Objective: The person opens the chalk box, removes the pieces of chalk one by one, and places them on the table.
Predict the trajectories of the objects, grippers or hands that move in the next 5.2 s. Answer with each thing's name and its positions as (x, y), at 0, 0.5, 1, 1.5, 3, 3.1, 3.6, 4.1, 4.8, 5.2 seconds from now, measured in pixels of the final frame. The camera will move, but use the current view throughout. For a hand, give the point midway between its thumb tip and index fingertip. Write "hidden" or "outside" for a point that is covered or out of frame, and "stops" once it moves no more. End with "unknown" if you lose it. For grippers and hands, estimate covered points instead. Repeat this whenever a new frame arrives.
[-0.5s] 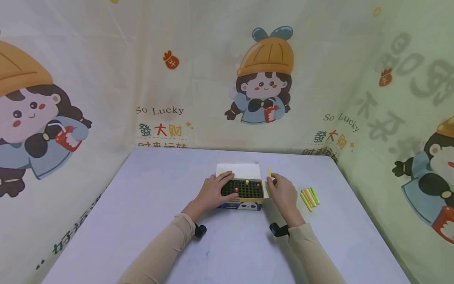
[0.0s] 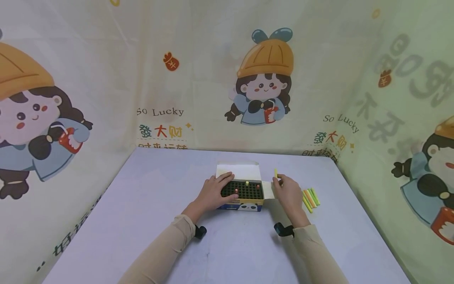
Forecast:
yellow chalk stick: (276, 175) (279, 176) (285, 178) (289, 181) (295, 194) (295, 194) (298, 196) stops
right hand: (277, 178) (281, 179) (286, 181) (290, 185) (299, 201) (300, 201) (304, 203) stops

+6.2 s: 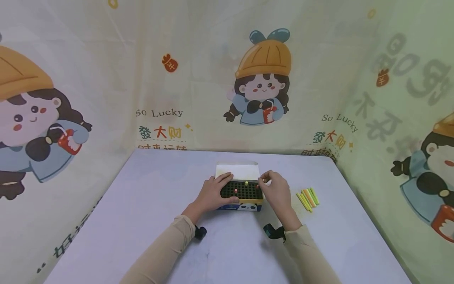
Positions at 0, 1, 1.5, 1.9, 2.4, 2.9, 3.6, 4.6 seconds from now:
pink chalk stick: (236, 191) (235, 191) (236, 190) (235, 189) (236, 187) (236, 187) (239, 183) (256, 174)
right hand: (261, 182) (234, 193) (234, 192) (234, 191) (235, 185) (234, 192) (239, 183) (255, 177)

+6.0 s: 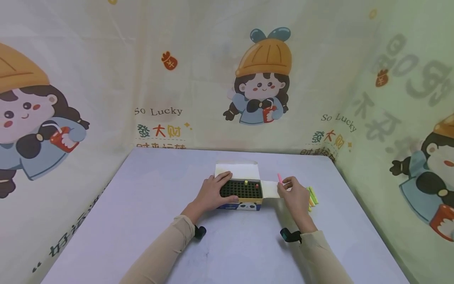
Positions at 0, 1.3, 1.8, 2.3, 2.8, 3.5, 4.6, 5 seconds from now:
pink chalk stick: (279, 180) (296, 196) (296, 197) (296, 196) (298, 198) (300, 202) stops
right hand: (283, 184) (301, 201) (303, 206) (302, 202) (292, 181) (254, 180) (246, 184) (248, 180)

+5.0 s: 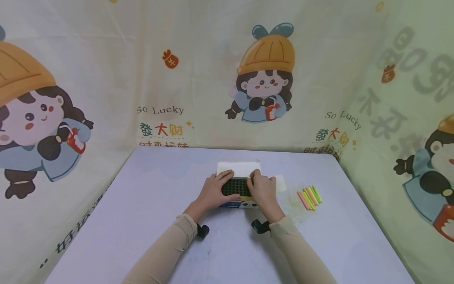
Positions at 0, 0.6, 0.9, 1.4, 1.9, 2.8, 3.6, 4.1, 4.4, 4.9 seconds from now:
yellow-green chalk stick: (248, 179) (248, 178) (248, 176) (251, 174) (255, 170) (263, 177) (272, 179) (278, 182) (287, 186) (293, 192)
right hand: (250, 179) (249, 181) (249, 180) (252, 177) (256, 173) (262, 176) (272, 178) (280, 181) (287, 185) (295, 193)

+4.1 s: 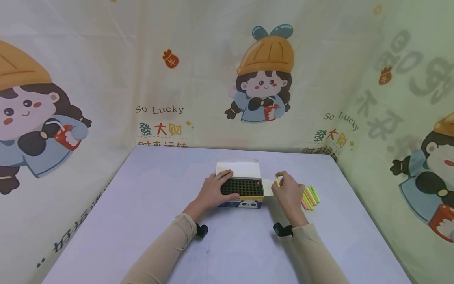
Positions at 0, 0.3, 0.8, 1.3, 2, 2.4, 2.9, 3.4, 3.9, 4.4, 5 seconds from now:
yellow-green chalk stick: (277, 181) (286, 186) (292, 192) (295, 194) (295, 194) (296, 194) (297, 196) stops
right hand: (279, 181) (286, 185) (293, 192) (298, 197) (301, 199) (301, 199) (293, 176) (261, 177) (257, 185) (256, 184) (258, 181)

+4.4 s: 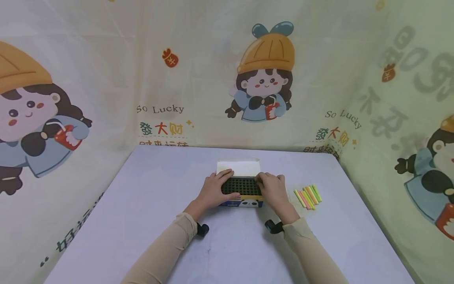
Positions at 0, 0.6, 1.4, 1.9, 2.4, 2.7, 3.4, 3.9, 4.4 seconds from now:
red chalk stick: (258, 181) (258, 181) (259, 179) (260, 177) (261, 173) (264, 170) (273, 172) (282, 177) (290, 186)
right hand: (257, 183) (259, 180) (259, 181) (258, 178) (261, 173) (263, 171) (271, 172) (281, 177) (291, 186)

